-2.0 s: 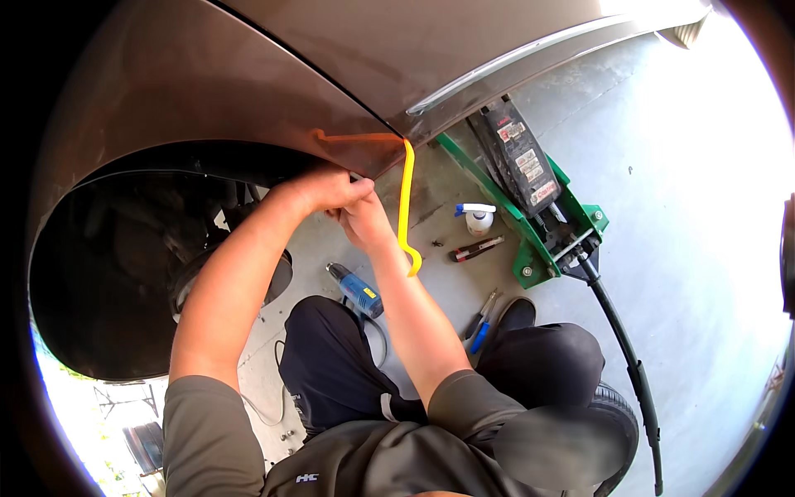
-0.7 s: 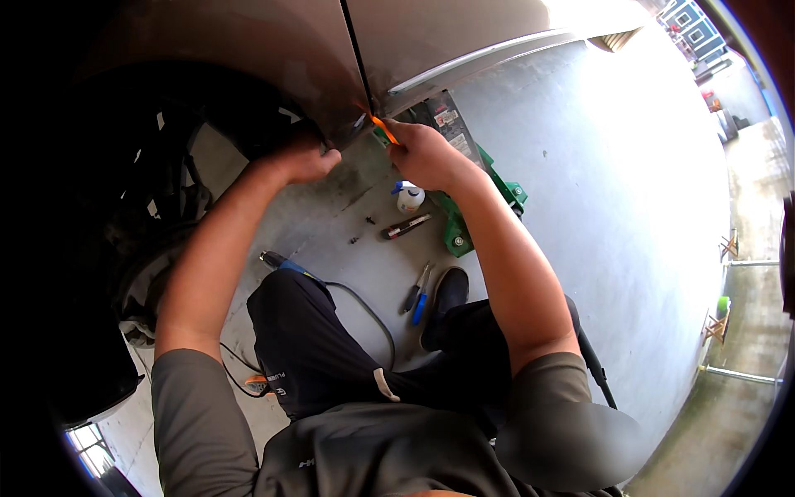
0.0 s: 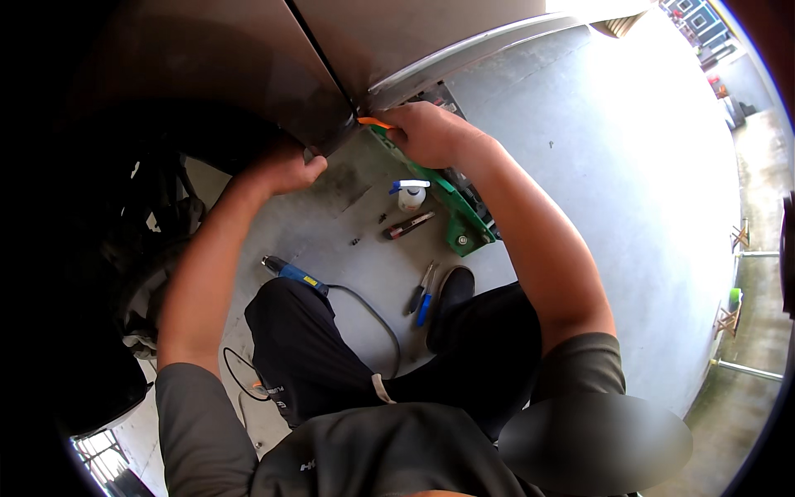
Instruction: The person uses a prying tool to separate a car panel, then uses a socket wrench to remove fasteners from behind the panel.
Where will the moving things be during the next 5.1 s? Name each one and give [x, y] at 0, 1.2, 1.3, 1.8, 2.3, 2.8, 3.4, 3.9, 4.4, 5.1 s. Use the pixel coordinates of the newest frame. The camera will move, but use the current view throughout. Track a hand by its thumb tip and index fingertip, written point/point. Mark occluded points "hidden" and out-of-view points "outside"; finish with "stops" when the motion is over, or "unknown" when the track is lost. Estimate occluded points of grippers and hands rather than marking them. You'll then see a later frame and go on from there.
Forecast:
silver ratcheting wrench: hidden hidden hidden [312, 155] [309, 156] [296, 150] [314, 155] [303, 154] stops
left hand: [321, 161]/[315, 147] [296, 158]/[297, 142] [295, 160]/[295, 145] [316, 168]/[318, 170] [314, 168]/[321, 166] [292, 157]/[298, 140] [317, 161]/[324, 157] [303, 158]/[310, 150] [290, 155]/[298, 134] [303, 171]/[307, 172]
right hand: [395, 132]/[374, 117] [390, 140]/[369, 124] [391, 141]/[369, 124] [401, 142]/[380, 124] [396, 138]/[382, 127] [389, 139]/[372, 124] [397, 137]/[379, 120] [394, 139]/[378, 126] [390, 139]/[371, 123] [392, 143]/[380, 134]

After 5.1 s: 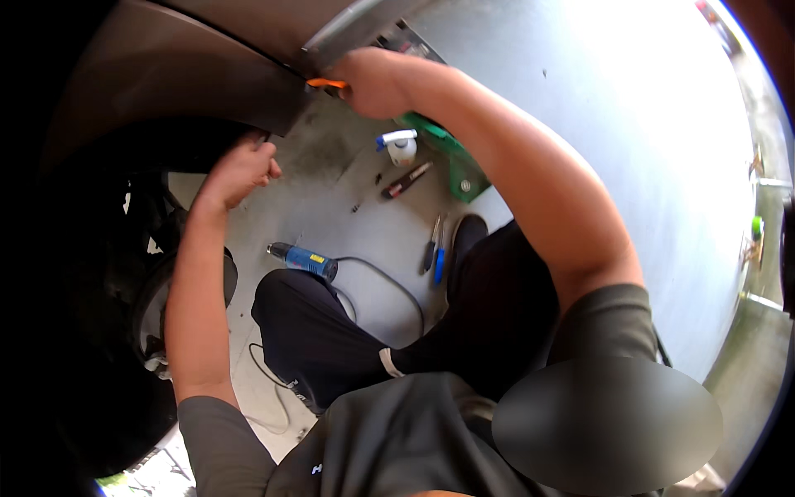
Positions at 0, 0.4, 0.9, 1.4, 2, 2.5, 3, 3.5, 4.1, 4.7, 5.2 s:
orange plastic pry tool: [332, 83] [313, 84] [310, 84] [320, 85] [334, 84] stops
silver ratcheting wrench: [265, 139] [243, 140] [239, 140] [254, 143] [255, 145] [277, 138] [271, 139] [265, 140] [273, 138] [269, 137] [264, 137]
left hand: [272, 154]/[278, 154] [249, 136]/[249, 122] [240, 140]/[244, 127] [254, 147]/[259, 124] [253, 147]/[267, 123] [277, 152]/[296, 134] [251, 151]/[268, 116] [265, 152]/[278, 128] stops
right hand: [354, 99]/[341, 93] [355, 95]/[330, 94] [354, 97]/[328, 96] [347, 95]/[323, 93] [351, 93]/[333, 84] [359, 89]/[339, 80] [352, 89]/[330, 81] [353, 90]/[334, 82] [352, 89]/[323, 77] [350, 90]/[324, 81] [354, 84]/[330, 79]

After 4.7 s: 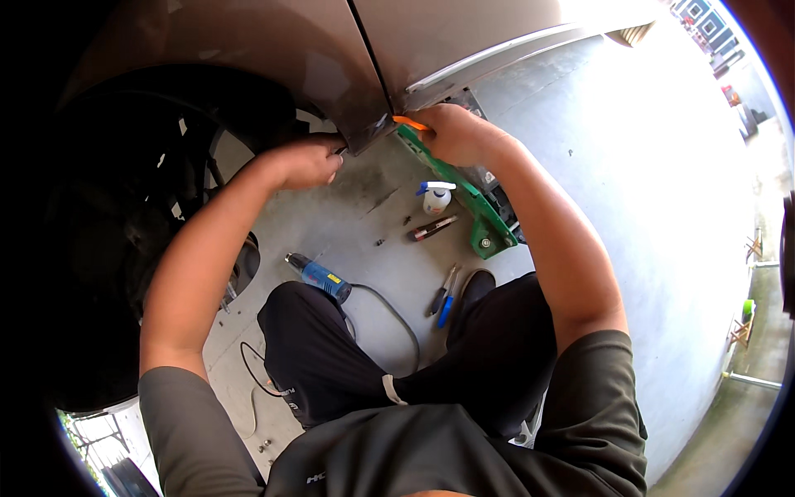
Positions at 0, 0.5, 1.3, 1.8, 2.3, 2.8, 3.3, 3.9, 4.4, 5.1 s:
orange plastic pry tool: [414, 123] [417, 123] [416, 126] [414, 124] [407, 122] [392, 117] [386, 115] [391, 117] [385, 116] [398, 121]
silver ratcheting wrench: [340, 152] [336, 150] [338, 155] [338, 155] [318, 150] [307, 150] [302, 149] [308, 151] [307, 153] [323, 158]
left hand: [331, 155]/[347, 142] [334, 159]/[348, 144] [334, 162]/[351, 144] [330, 167]/[348, 147] [313, 155]/[325, 136] [308, 164]/[322, 144] [305, 156]/[313, 132] [305, 160]/[312, 140] [309, 160]/[313, 138] [321, 166]/[333, 144]
right hand: [427, 135]/[405, 119] [431, 131]/[410, 119] [430, 135]/[407, 122] [429, 138]/[409, 124] [423, 139]/[410, 132] [423, 136]/[410, 135] [419, 135]/[405, 134] [429, 138]/[414, 136] stops

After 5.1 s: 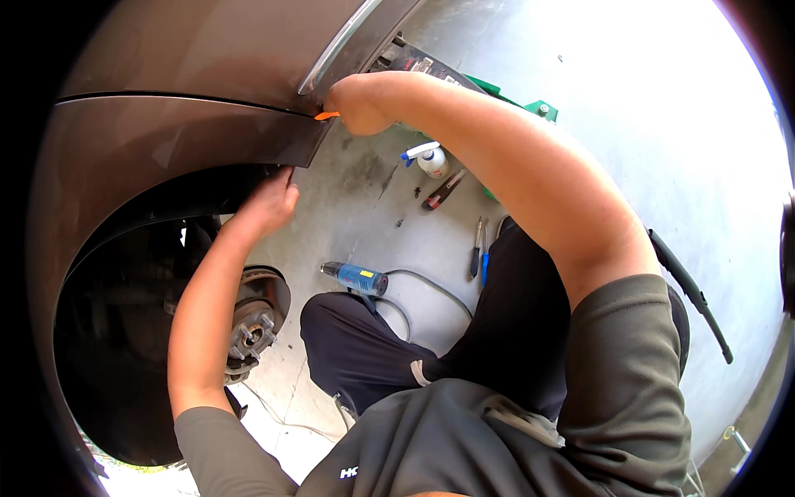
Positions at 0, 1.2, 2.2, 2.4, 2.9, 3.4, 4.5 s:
orange plastic pry tool: [328, 116] [337, 111] [336, 115] [340, 110] [343, 109] [345, 108] [338, 108]
left hand: [290, 186]/[295, 161] [278, 172]/[283, 152] [300, 181]/[298, 155] [293, 183]/[294, 162] [292, 180]/[296, 157] [292, 180]/[299, 157] [282, 174]/[285, 157]

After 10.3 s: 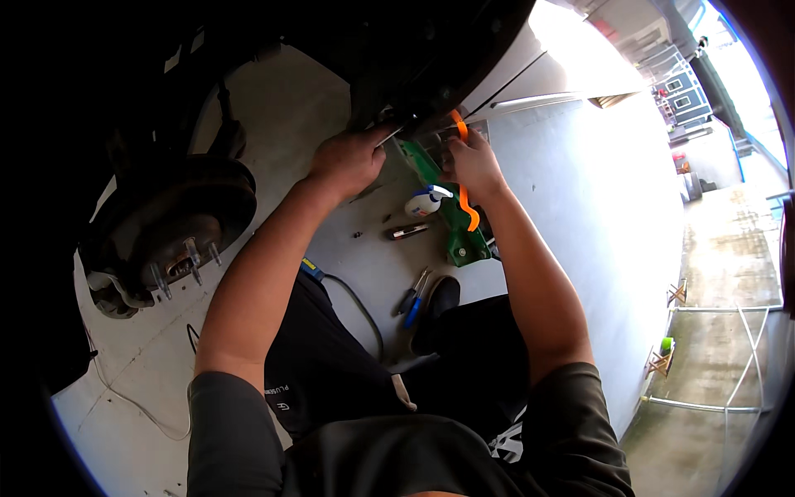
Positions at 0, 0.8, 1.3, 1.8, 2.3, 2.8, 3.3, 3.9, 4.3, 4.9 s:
silver ratcheting wrench: [388, 137] [332, 127] [356, 135] [407, 175] [383, 274] [378, 282] stops
small dark bolt: [356, 234] [356, 234] [356, 234] [356, 234] [356, 234] [359, 238] [377, 193] hidden hidden hidden
left hand: [378, 148]/[399, 121] [357, 156]/[367, 124] [360, 161]/[361, 122] [348, 190]/[350, 127] [325, 235]/[324, 221] [334, 256]/[335, 247] [375, 202]/[379, 190] [402, 121]/[401, 114] [404, 117]/[404, 113] [409, 112]/[410, 109]
right hand: [452, 139]/[448, 140] [459, 140]/[460, 139] [477, 147]/[485, 131] [355, 154]/[339, 159] [367, 288]/[373, 282] [355, 242]/[359, 240] [382, 194]/[381, 199] [429, 325]/[420, 314] [416, 322]/[411, 310] [415, 321]/[409, 310]

